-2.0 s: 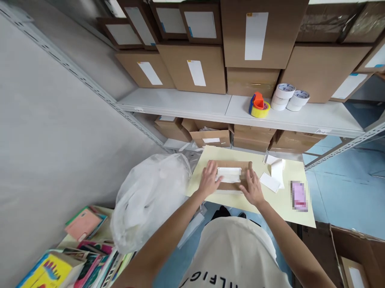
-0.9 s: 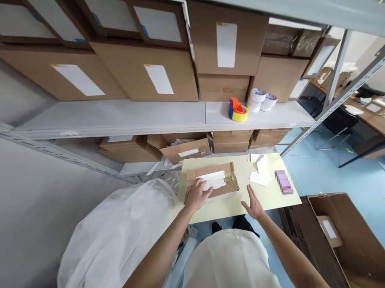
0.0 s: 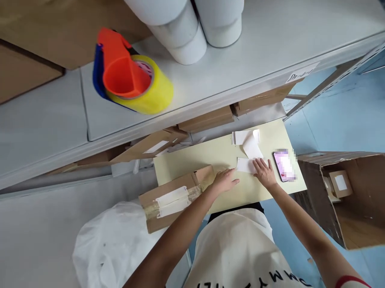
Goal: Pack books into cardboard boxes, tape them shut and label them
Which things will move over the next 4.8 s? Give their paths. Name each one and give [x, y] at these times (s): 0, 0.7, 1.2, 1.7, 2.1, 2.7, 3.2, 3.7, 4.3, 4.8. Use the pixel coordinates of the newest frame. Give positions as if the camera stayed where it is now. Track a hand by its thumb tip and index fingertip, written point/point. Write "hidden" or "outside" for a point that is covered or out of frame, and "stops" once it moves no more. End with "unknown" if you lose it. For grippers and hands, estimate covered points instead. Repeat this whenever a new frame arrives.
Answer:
white adhesive label: [246, 166] [245, 170] [241, 169] [239, 173] [239, 175] [239, 175] [230, 164] [235, 191] outside outside
left hand: [238, 180]/[237, 171] [239, 170]/[239, 164] [243, 172]/[245, 165] [246, 170]/[243, 177] [247, 170]/[244, 177] [246, 169]/[244, 175] [234, 156]/[236, 160] [234, 174]/[237, 171] outside/[173, 267] outside
right hand: [256, 172]/[251, 160] [253, 169]/[252, 170] [247, 174]/[245, 175] [245, 173]/[246, 175] [247, 173]/[247, 175] [249, 173]/[248, 176] [256, 170]/[255, 175] [244, 189]/[248, 170] [181, 280]/[175, 273] outside

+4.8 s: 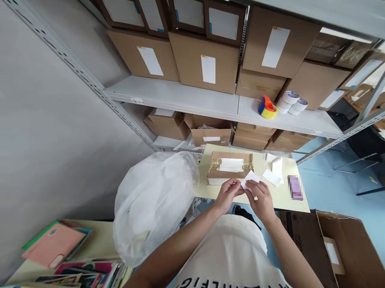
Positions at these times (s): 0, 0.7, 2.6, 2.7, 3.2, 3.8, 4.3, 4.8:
white adhesive label: [250, 180] [252, 170] [248, 164] [241, 160] [231, 159] [234, 171] [232, 164] [232, 165]
left hand: [242, 182]/[240, 186] [256, 175]/[252, 181] [204, 127]/[204, 123] [214, 142]/[211, 132] [221, 161]/[220, 165] [225, 172]/[219, 170] [222, 167]/[216, 161] [221, 167]/[215, 161]
right hand: [247, 190]/[242, 185] [254, 180]/[252, 178] [251, 164]/[252, 171] [247, 162]/[248, 168] [237, 167]/[241, 162] [243, 169]/[243, 172] [239, 164]/[239, 166] [238, 165]/[237, 165]

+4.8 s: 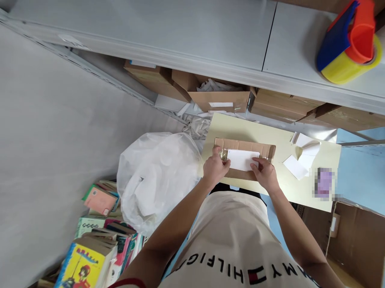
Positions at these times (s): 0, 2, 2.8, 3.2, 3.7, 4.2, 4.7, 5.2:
flat taped cardboard parcel: [244, 159] [245, 155] [243, 157] [243, 157] [242, 160] [259, 183] [292, 209] [348, 264]
white adhesive label: [243, 160] [246, 154] [244, 157] [244, 157] [243, 159] [260, 184] [296, 212] [355, 270]
left hand: [228, 160]/[221, 150] [234, 153]/[216, 130] [228, 161]/[219, 133] [219, 152]/[215, 141] unknown
right hand: [251, 163]/[250, 160] [262, 163]/[272, 149] [255, 169]/[274, 158] [262, 173]/[272, 163] [262, 168]/[274, 163] unknown

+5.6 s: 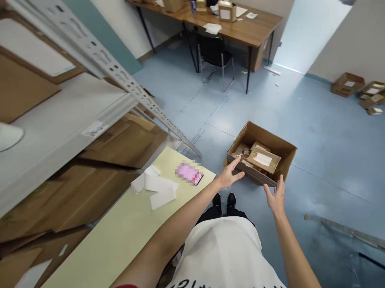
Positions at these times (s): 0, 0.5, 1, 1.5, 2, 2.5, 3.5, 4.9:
left hand: [244, 174]/[240, 158] [178, 244]/[174, 233] outside outside unknown
right hand: [265, 186]/[280, 175] [210, 198]/[215, 179] outside outside outside unknown

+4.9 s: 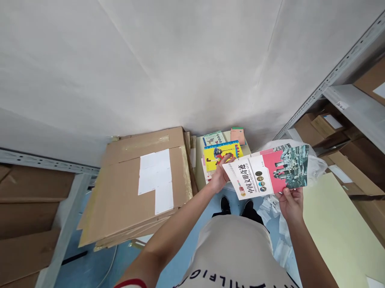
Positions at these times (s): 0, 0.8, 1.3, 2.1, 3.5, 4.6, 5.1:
pink and white book: [268, 170] [353, 226] outside [383, 256] outside outside [355, 225]
left hand: [222, 161]/[232, 154] [381, 213]/[370, 206] [376, 237]/[361, 218] [366, 230]/[354, 233] outside/[367, 242] outside [346, 215]/[339, 206]
right hand: [284, 188]/[289, 183] outside/[380, 244] outside outside outside outside [378, 248]/[375, 239]

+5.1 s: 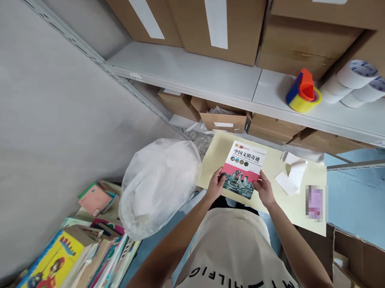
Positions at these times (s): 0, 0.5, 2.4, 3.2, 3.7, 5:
pink and white book: [242, 169] [222, 161] [222, 147] stops
orange and blue dispenser with yellow tape: [303, 92] [303, 92] [302, 93] [278, 177] [278, 175] [249, 196]
left hand: [226, 175]/[224, 168] [211, 169]/[210, 163] [299, 91]/[297, 88] [271, 175]/[268, 175] [270, 176]/[268, 174] [147, 186]/[149, 177]
right hand: [252, 180]/[254, 168] [228, 169]/[234, 165] [311, 95]/[319, 92] [274, 185]/[280, 180] [276, 184]/[282, 179] [159, 175]/[156, 169]

